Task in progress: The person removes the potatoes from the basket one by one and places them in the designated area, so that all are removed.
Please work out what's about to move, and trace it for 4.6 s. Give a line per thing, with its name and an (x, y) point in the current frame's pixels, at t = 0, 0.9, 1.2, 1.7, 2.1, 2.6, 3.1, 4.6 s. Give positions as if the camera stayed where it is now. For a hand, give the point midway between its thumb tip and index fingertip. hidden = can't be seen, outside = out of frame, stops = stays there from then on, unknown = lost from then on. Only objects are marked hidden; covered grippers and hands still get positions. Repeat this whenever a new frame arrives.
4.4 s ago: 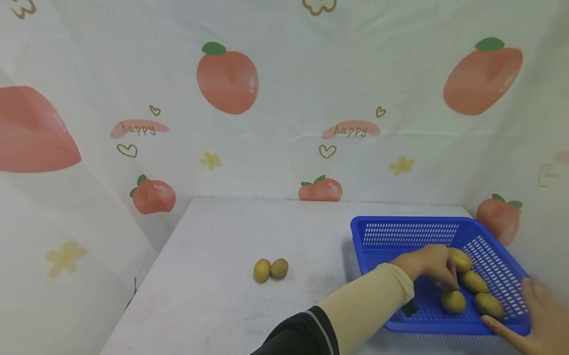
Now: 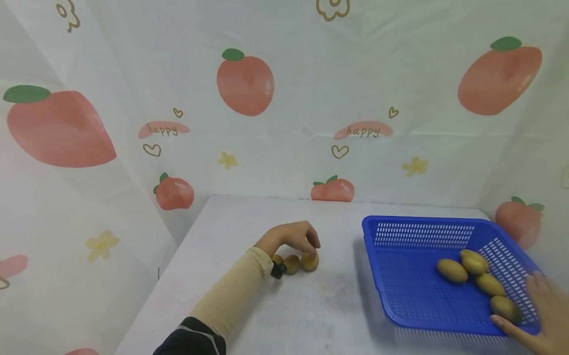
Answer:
left hand: (315, 254) (381, 236) (411, 239) (438, 252) (456, 257) (461, 261) (458, 263) (452, 272)

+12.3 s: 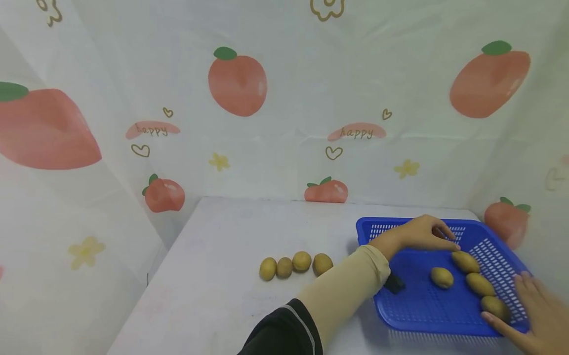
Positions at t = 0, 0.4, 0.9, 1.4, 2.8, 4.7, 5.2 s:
small yellow potato: (442, 277) (442, 277) (442, 277) (442, 277) (441, 281) (453, 273) (465, 259)
left hand: (457, 247) (455, 243) (449, 258) (448, 267) (443, 282) (453, 272) (469, 261)

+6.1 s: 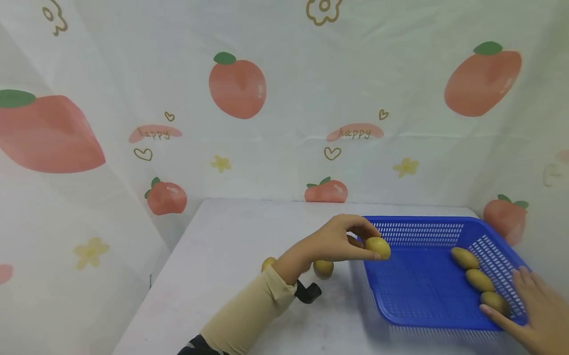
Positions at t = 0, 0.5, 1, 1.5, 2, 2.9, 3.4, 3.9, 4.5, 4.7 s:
small yellow potato: (377, 248) (329, 251) (296, 266) (276, 283) (270, 291) (266, 290) (265, 288) (265, 290) (265, 290) hidden
left hand: (378, 252) (329, 253) (295, 270) (275, 288) (269, 294) (267, 291) (265, 284) (280, 274) (324, 270) (348, 268)

